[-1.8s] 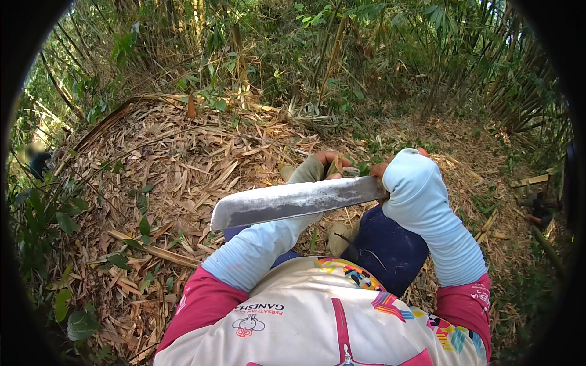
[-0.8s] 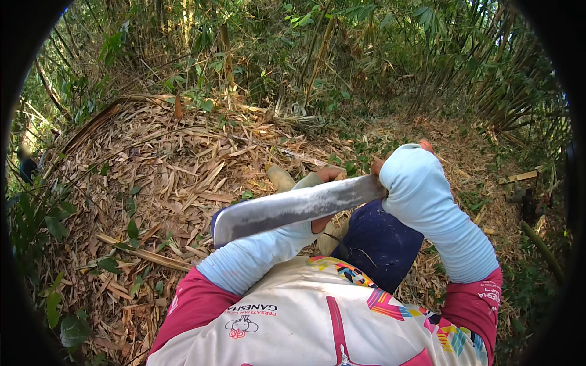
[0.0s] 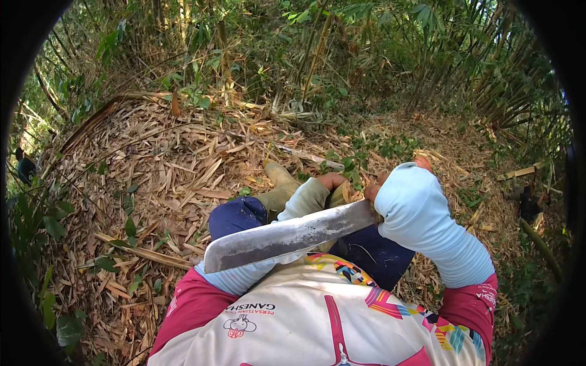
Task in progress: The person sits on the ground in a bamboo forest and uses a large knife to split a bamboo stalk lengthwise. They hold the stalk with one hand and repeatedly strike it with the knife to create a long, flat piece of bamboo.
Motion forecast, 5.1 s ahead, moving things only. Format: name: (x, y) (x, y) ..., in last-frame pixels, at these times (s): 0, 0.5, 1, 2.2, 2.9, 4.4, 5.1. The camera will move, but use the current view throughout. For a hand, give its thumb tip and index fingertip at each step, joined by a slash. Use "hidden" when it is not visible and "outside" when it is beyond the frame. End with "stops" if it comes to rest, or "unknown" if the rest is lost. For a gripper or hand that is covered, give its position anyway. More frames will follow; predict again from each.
large steel machete: (309, 230) (321, 211) (319, 193) (336, 151) (288, 228) (309, 230) (312, 224)
split bamboo piece: (335, 202) (333, 227) (327, 231) (329, 208) (319, 197) (341, 196) (345, 194)
left hand: (352, 210)/(349, 192) (336, 195)/(340, 183) (349, 212)/(349, 181) (341, 218)/(333, 192) (325, 220)/(323, 186) (365, 254)/(346, 193) (368, 240)/(358, 185)
right hand: (385, 215)/(380, 200) (397, 200)/(387, 185) (393, 195)/(387, 179) (401, 175)/(399, 155) (361, 212)/(355, 200) (385, 212)/(379, 196) (385, 211)/(386, 195)

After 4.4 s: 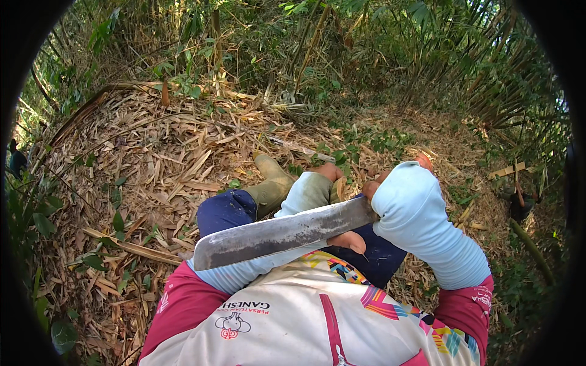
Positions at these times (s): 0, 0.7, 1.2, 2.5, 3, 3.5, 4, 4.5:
large steel machete: (302, 228) (304, 222) (307, 199) (302, 230) (301, 227) (301, 223) (298, 215) (296, 205)
split bamboo piece: (337, 194) (341, 192) (344, 177) (344, 195) (343, 194) (342, 189) (339, 184) (334, 176)
left hand: (361, 255)/(341, 191) (364, 240)/(354, 182) (372, 231)/(363, 184) (365, 245)/(339, 194) (362, 231)/(347, 182) (346, 191)/(367, 177) (345, 204)/(362, 176) (360, 214)/(334, 163)
right hand: (381, 211)/(375, 195) (381, 210)/(382, 194) (388, 202)/(383, 185) (379, 216)/(379, 203) (378, 209)/(378, 202) (374, 209)/(379, 199) (373, 207)/(376, 197) (370, 200)/(376, 188)

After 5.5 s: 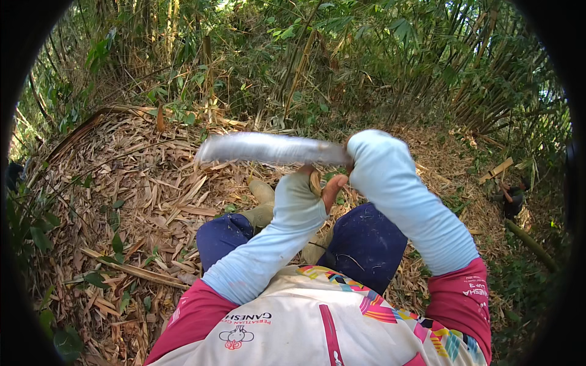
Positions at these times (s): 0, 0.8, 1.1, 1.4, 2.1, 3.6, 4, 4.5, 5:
large steel machete: (288, 150) (282, 212) (276, 233) (277, 236) (279, 221) (281, 223) (284, 220) (283, 169) (338, 138)
split bamboo piece: (316, 188) (310, 190) (313, 197) (318, 201) (319, 195) (312, 199) (314, 196) (312, 201) (296, 192)
left hand: (350, 189)/(325, 180) (340, 244)/(330, 184) (343, 253)/(328, 186) (346, 253)/(328, 193) (351, 229)/(321, 194) (344, 247)/(328, 189) (344, 225)/(323, 180) (345, 204)/(322, 188) (313, 190)/(297, 177)
right hand: (361, 166)/(363, 161) (355, 209)/(350, 196) (351, 220)/(346, 203) (349, 224)/(349, 209) (347, 212)/(348, 202) (352, 221)/(345, 204) (354, 216)/(350, 204) (354, 181)/(350, 177) (362, 180)/(364, 174)

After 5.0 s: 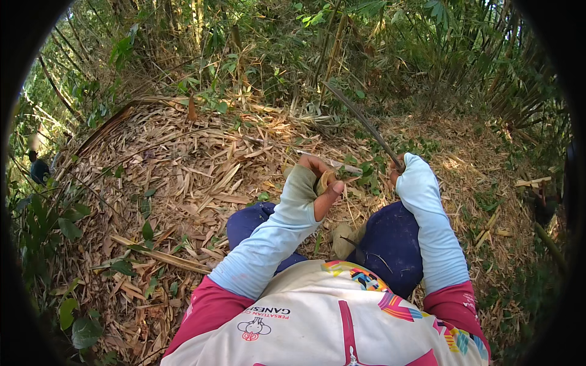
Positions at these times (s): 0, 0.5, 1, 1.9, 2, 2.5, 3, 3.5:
large steel machete: (370, 128) (374, 128) (306, 189) (287, 224) (287, 223) (287, 225) stops
split bamboo piece: (324, 187) (313, 173) (318, 172) (325, 196) (325, 196) (327, 198) stops
left hand: (342, 186)/(325, 170) (323, 167)/(327, 160) (336, 179)/(325, 172) (349, 234)/(331, 188) (349, 235)/(332, 189) (350, 237)/(332, 190) stops
right hand: (395, 173)/(398, 167) (385, 170)/(391, 165) (374, 199)/(369, 178) (357, 214)/(355, 201) (357, 213)/(356, 202) (357, 214)/(358, 203) stops

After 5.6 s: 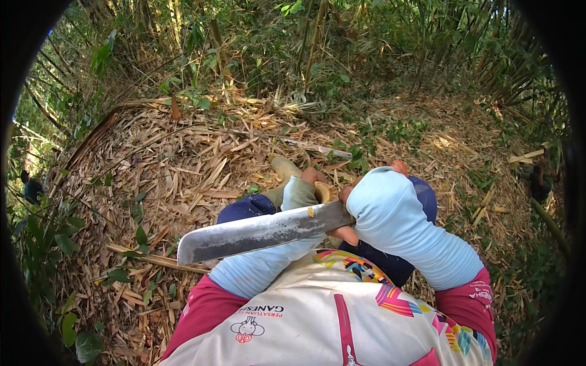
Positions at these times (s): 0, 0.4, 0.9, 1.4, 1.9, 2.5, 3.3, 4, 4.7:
large steel machete: (282, 227) (283, 227) (291, 221) (290, 206) (291, 190) (378, 100) (363, 113) (355, 121) (349, 127)
split bamboo piece: (321, 196) (324, 196) (323, 189) (318, 180) (314, 165) (304, 173) (289, 179) (284, 176) (276, 179)
left hand: (347, 238)/(321, 188) (350, 238)/(335, 182) (355, 230)/(349, 182) (357, 212)/(333, 171) (360, 193)/(326, 174) (337, 194)/(308, 170) (289, 135)/(295, 118) (264, 105)/(290, 104) (287, 121)/(278, 114)
right hand: (351, 212)/(357, 204) (354, 213)/(359, 206) (361, 204)/(363, 196) (356, 194)/(360, 185) (366, 161)/(367, 148) (405, 148)/(406, 145) (391, 152)/(396, 140) (390, 156)/(395, 145) (387, 158)/(393, 150)

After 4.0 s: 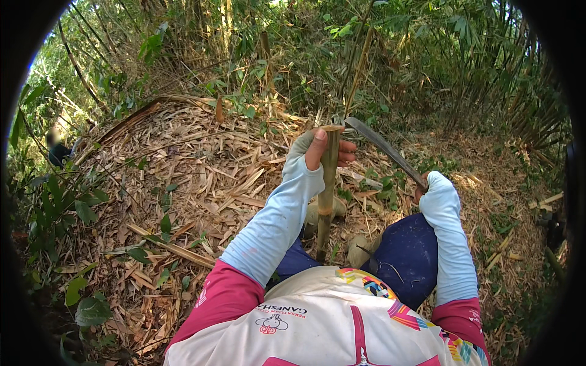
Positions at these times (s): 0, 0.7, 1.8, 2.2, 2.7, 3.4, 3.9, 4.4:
large steel machete: (393, 153) (386, 158) (384, 163) (382, 164) stops
split bamboo piece: (326, 194) (319, 195) (316, 195) (308, 189) (304, 185) (296, 179) (305, 198) (309, 199)
left hand: (319, 127)/(340, 129) (337, 144)/(328, 137) (285, 136)/(300, 129) (291, 157)/(301, 157) (299, 185)/(305, 186) (299, 185)/(299, 183) (303, 169)/(304, 162) (307, 175)/(303, 154)
right hand: (420, 189)/(425, 180) (417, 191)/(423, 184) (415, 193)/(423, 189) stops

